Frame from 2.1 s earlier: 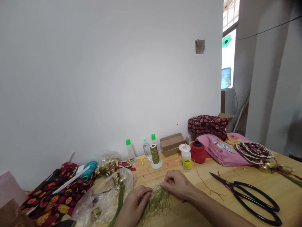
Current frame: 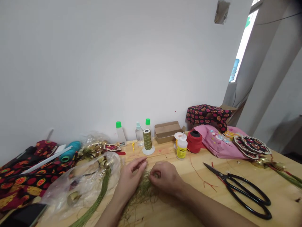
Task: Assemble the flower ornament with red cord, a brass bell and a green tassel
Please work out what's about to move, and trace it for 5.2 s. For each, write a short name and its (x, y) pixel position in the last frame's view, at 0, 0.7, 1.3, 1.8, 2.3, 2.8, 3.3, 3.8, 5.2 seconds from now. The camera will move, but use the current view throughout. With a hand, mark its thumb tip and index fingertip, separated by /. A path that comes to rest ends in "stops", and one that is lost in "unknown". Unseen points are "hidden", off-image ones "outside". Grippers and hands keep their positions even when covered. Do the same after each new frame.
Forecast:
tangle of loose green thread: (143, 189) (146, 188) (146, 188) (146, 188) (146, 188) (146, 188) (147, 188) (151, 186) (146, 194)
left hand: (145, 164)/(147, 159) (147, 168)/(147, 170) (143, 162)/(145, 159) (149, 170)/(150, 170) (141, 162)/(141, 161) (148, 170)/(151, 170) (149, 170)/(151, 171) (150, 167)/(150, 180) (146, 163)/(146, 160)
right hand: (151, 176)/(151, 180) (164, 154)/(165, 159) (155, 162)/(158, 169) (154, 162)/(158, 167) (156, 161)/(158, 167) (153, 163)/(149, 160) (150, 170)/(151, 177) (155, 161)/(155, 169) (148, 184)/(149, 189)

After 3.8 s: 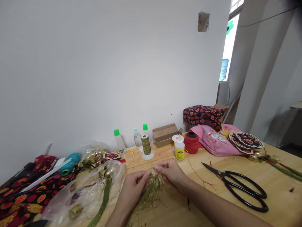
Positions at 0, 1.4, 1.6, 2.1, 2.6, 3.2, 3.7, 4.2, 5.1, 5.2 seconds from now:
tangle of loose green thread: (151, 190) (146, 199) (151, 193) (152, 197) (151, 199) (152, 197) stops
left hand: (150, 172)/(150, 185) (145, 168)/(145, 165) (147, 170)/(148, 169) (157, 177)/(157, 187) (157, 178)/(155, 190) (156, 177)/(157, 184) (152, 173)/(152, 181) (153, 174)/(156, 180) (154, 174)/(153, 184) (154, 175)/(153, 184)
right hand: (154, 166)/(155, 174) (149, 189)/(150, 194) (152, 170)/(151, 176) (151, 173)/(151, 177) (151, 177)/(150, 177) (151, 172)/(152, 174) (152, 169)/(149, 171) (152, 173)/(150, 172) stops

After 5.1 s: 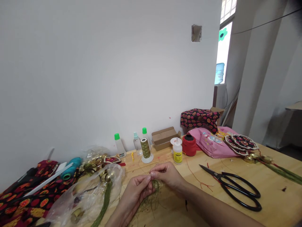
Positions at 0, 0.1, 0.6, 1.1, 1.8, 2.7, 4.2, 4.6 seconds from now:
left hand: (153, 176)/(152, 186) (152, 177)/(152, 186) (153, 177)/(153, 187) (154, 178)/(156, 181) (152, 176)/(154, 181) (152, 176)/(155, 179) (153, 178)/(155, 181) (154, 178)/(156, 181)

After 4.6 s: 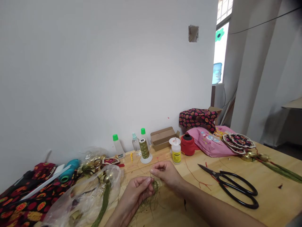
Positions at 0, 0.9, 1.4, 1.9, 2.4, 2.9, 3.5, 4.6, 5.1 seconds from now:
tangle of loose green thread: (151, 199) (151, 199) (154, 188) (149, 189) hidden hidden hidden (144, 193) (144, 193)
left hand: (152, 179)/(155, 182) (153, 178)/(153, 184) (158, 182)/(157, 193) unknown
right hand: (150, 171)/(150, 173) (149, 174)/(148, 177) (154, 161)/(154, 165) (154, 178)/(153, 180) (150, 175)/(149, 175) (150, 175)/(149, 177) (150, 176)/(151, 177) (144, 175)/(143, 176) (155, 172)/(154, 175)

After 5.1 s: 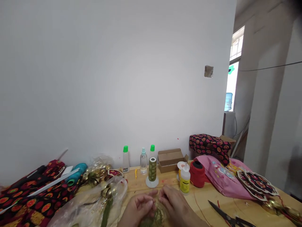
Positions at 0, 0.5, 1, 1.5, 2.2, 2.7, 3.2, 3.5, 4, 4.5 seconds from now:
short thin red cord: hidden hidden hidden hidden hidden (138, 184) (143, 187) stops
olive green thread spool: (152, 172) (152, 172) (151, 172) (155, 165) stops
left hand: (153, 200)/(153, 203) (156, 198)/(156, 201) (144, 188)/(144, 186) (139, 187)/(137, 185) (141, 188)/(141, 186) (140, 188)/(140, 185) (144, 191)/(144, 192) (146, 192)/(147, 192) (146, 192)/(147, 191) (148, 192)/(148, 189)
right hand: (163, 197)/(161, 200) (166, 195)/(164, 198) (157, 193)/(151, 192) (160, 183)/(157, 180) (158, 190)/(158, 200) (162, 194)/(164, 203) (169, 208)/(167, 211) (169, 200)/(168, 204) (164, 208)/(164, 204) (164, 192)/(167, 197)

